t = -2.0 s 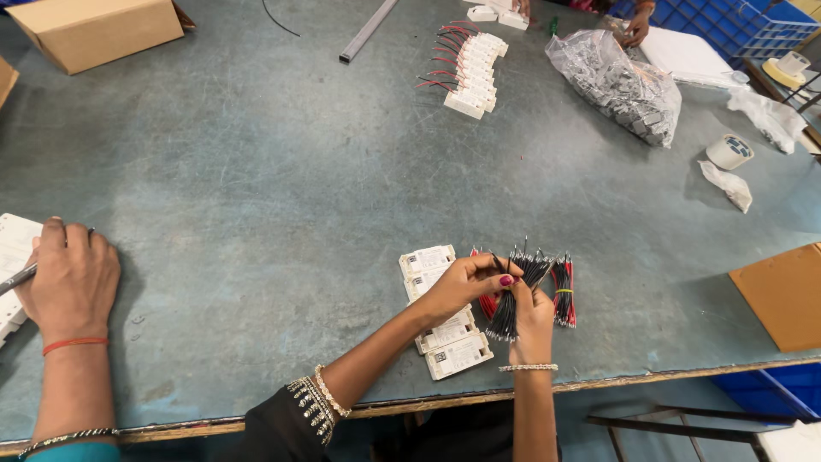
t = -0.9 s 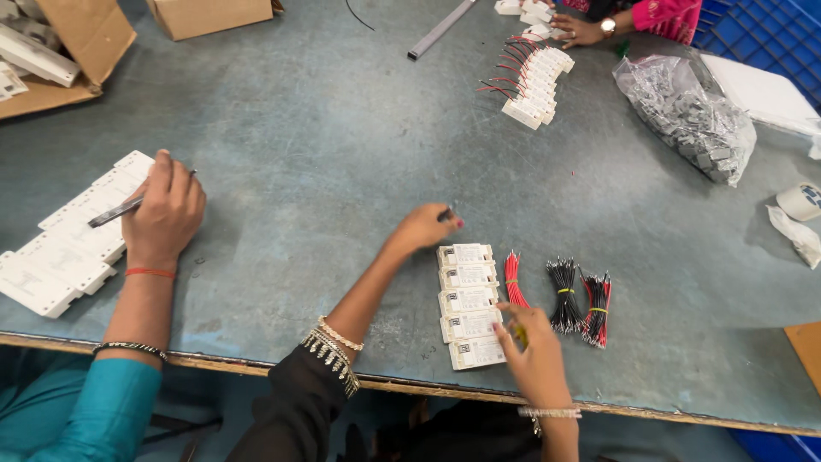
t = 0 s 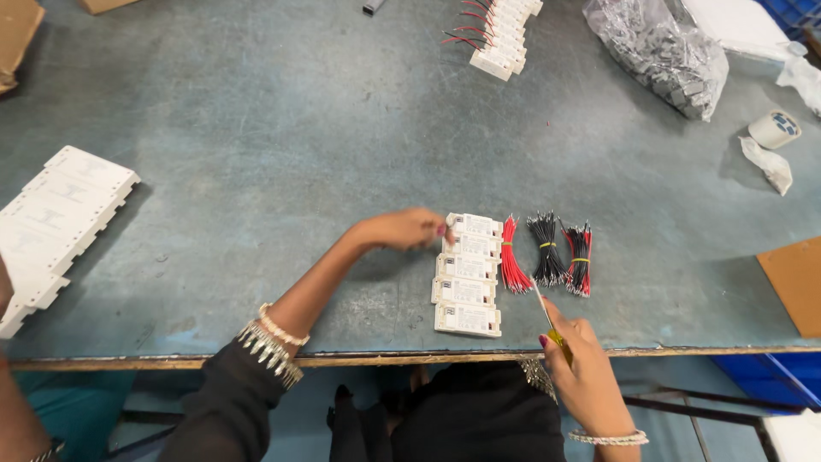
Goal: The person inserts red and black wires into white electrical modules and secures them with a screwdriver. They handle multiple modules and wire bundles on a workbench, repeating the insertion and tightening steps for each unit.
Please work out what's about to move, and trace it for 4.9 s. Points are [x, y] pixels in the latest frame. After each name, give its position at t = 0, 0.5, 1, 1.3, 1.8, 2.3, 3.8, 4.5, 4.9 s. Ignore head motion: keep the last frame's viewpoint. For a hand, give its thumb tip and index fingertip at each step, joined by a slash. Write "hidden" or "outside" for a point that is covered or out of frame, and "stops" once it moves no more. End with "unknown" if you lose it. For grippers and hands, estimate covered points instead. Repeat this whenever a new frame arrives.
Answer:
yellow-handled screwdriver: [553, 330] [551, 309] [531, 300] [503, 295] [481, 287] [472, 287] [468, 288] [467, 257] [464, 257]
small bunch of black wires: [436, 235] [436, 270] [440, 270] [441, 272] [442, 273] [442, 273] [442, 274] [434, 259] [432, 249]
left hand: [435, 233]/[436, 240] [433, 291]/[428, 287] [432, 289]/[425, 287] [434, 292]/[423, 286] [437, 295]/[426, 288] [439, 295]/[421, 288] [441, 292]/[434, 287] [436, 268]/[432, 260] [434, 266]/[428, 261]
right hand: [545, 342]/[543, 302] [535, 309]/[533, 297] [591, 278]/[543, 311] [562, 270]/[528, 302] [545, 272]/[517, 305] [528, 273]/[510, 309] [520, 275]/[508, 310] [517, 233]/[502, 271] [512, 232]/[499, 272]

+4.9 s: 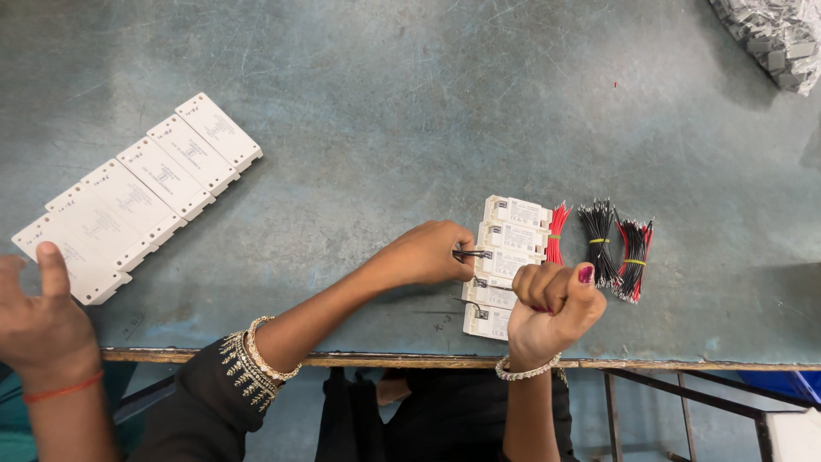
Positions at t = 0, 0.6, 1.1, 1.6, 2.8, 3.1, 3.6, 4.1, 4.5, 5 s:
yellow-handled screwdriver: [516, 289] [507, 290] [506, 288] [506, 288] [530, 285] [536, 266] [523, 259] [516, 258] stops
small bunch of black wires: [467, 254] [468, 256] [468, 256] [469, 259] [459, 232] [475, 234] [469, 222] [474, 232] [468, 237] [471, 242]
left hand: [468, 277]/[460, 269] [469, 281]/[459, 272] [468, 280]/[459, 272] [468, 282]/[460, 275] [469, 235]/[475, 251] [473, 244]/[471, 227] [473, 247]/[470, 226] [474, 240]/[467, 232] [472, 251]/[467, 248] [472, 255]/[468, 247]
right hand: [591, 272]/[560, 312] [568, 272]/[545, 313] [568, 272]/[545, 313] [566, 273]/[543, 313] [613, 254]/[582, 298] [618, 229]/[586, 276] [590, 222]/[564, 267] [577, 216]/[553, 260] [573, 218]/[550, 263] [569, 222]/[547, 265]

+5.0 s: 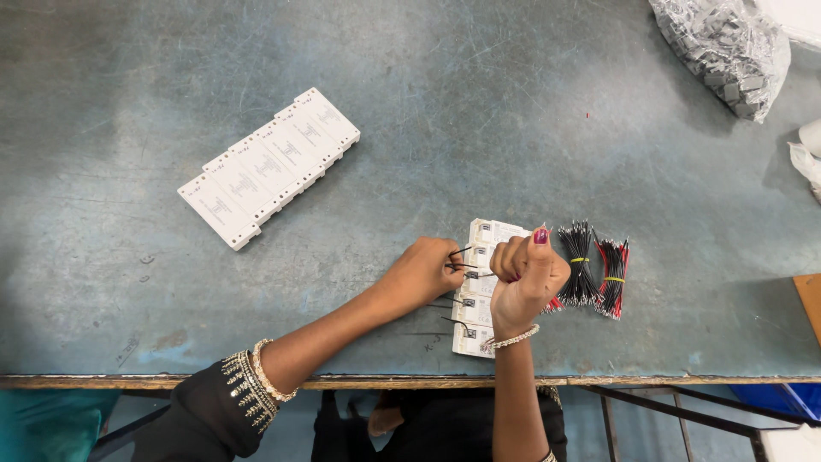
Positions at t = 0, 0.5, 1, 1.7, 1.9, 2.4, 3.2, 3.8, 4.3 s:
yellow-handled screwdriver: [495, 273] [495, 273] [505, 282] [504, 244] [503, 243] [502, 244] [504, 242] [504, 246] [508, 250]
small bunch of black wires: [458, 261] [461, 266] [450, 259] [454, 222] [457, 229] [458, 231] [460, 234] [464, 239] [453, 222]
left hand: [459, 272]/[455, 265] [461, 277]/[457, 270] [463, 263]/[459, 269] [460, 228]/[451, 223] [464, 240]/[458, 232] [465, 243]/[458, 236] [465, 245]/[460, 238] [467, 247]/[464, 238] [463, 235]/[454, 231]
right hand: [543, 237]/[527, 278] [545, 238]/[529, 279] [566, 244]/[544, 284] [553, 198]/[536, 237] [545, 200]/[533, 238] [545, 200]/[532, 239] [548, 201]/[534, 239] [549, 202]/[535, 240] [561, 208]/[544, 248]

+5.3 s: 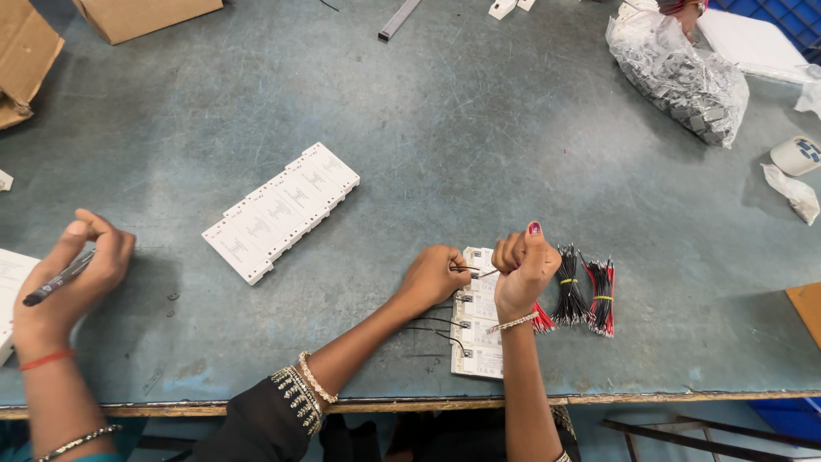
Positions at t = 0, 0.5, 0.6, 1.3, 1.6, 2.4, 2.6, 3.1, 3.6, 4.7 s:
right hand: [535, 231]/[525, 266] [550, 234]/[537, 271] [554, 236]/[541, 272] [547, 235]/[534, 272] [545, 234]/[533, 271] [547, 233]/[535, 270] [541, 233]/[530, 268] [548, 238]/[534, 274] [547, 238]/[534, 275] [535, 237]/[523, 271]

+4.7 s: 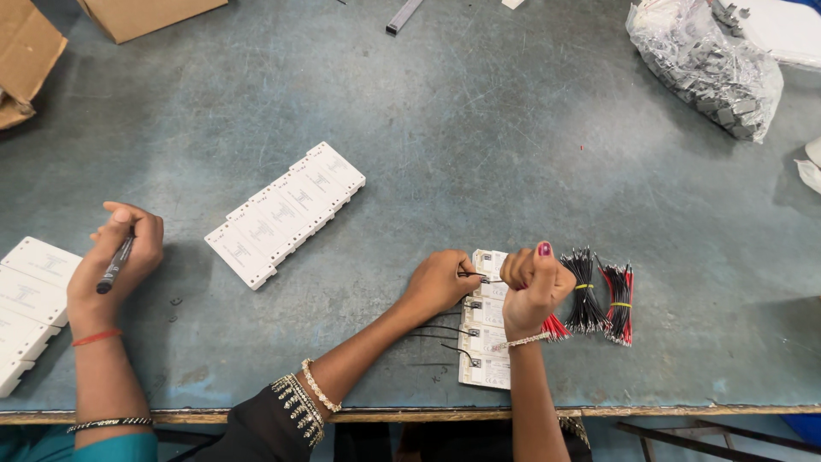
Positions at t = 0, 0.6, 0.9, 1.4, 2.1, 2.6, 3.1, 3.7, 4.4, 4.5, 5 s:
yellow-handled screwdriver: [504, 281] [499, 283] [506, 282] [516, 271] [502, 254] [488, 256] [490, 255] [489, 255] [529, 245] [515, 267] [550, 293]
small bunch of black wires: [468, 273] [470, 273] [464, 273] [426, 218] [454, 248] [457, 254] [457, 257] [458, 258] [455, 257] [457, 260] hidden
row of white electrical modules: [488, 317] [488, 317] [488, 317] [488, 317] [488, 317] [488, 317] [488, 317] [488, 317] [488, 317] [488, 329] [485, 336]
left hand: [477, 280]/[468, 276] [478, 282]/[469, 278] [471, 281]/[464, 283] [434, 223]/[429, 232] [453, 251]/[451, 249] [457, 256]/[450, 254] [461, 265]/[448, 263] [462, 268]/[454, 267] [463, 264]/[459, 259] [464, 264]/[465, 259] [460, 240]/[469, 244]
right hand: [545, 249]/[532, 285] [535, 250]/[525, 285] [561, 245]/[545, 282] [577, 230]/[558, 271] [542, 206]/[532, 245] [529, 209]/[519, 249] [529, 209]/[522, 249] [527, 209]/[520, 248] [507, 233]/[512, 236] [495, 262]/[501, 254] [526, 292]/[541, 300]

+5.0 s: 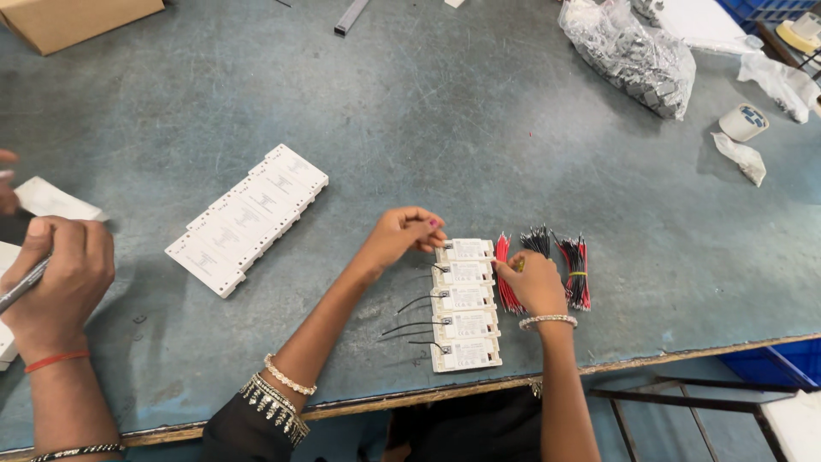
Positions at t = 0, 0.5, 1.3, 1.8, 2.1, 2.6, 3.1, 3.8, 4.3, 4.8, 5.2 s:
yellow-handled screwdriver: [518, 263] [543, 268] [488, 274] [499, 270] [498, 268] [491, 268] [490, 270] [500, 264] [534, 264] [539, 240] [509, 220]
banded bundle of red wires: [505, 275] [525, 267] [475, 272] [481, 270] [482, 270] [478, 268] [471, 268] [485, 275] [529, 279] [509, 274] [509, 274]
small bunch of red wires: hidden hidden hidden hidden hidden [459, 234] [462, 232] [441, 218] [385, 216] [431, 224] [431, 227]
left hand: [432, 221]/[441, 224] [442, 233]/[452, 238] [457, 244]/[461, 246] [459, 241]/[466, 239] [465, 248]/[471, 245] [457, 235]/[466, 240] [460, 240]/[468, 241] [421, 198]/[430, 201] [388, 189]/[390, 197] [437, 229]/[437, 218] [439, 234]/[429, 232]
right hand: [497, 265]/[511, 271] [512, 264]/[516, 263] [463, 256]/[464, 257] [479, 250]/[468, 249] [478, 250]/[470, 250] [472, 250]/[473, 244] [470, 251]/[464, 255] [477, 255]/[474, 270] [517, 258]/[527, 261] [520, 219]/[527, 238] [558, 162]/[543, 197]

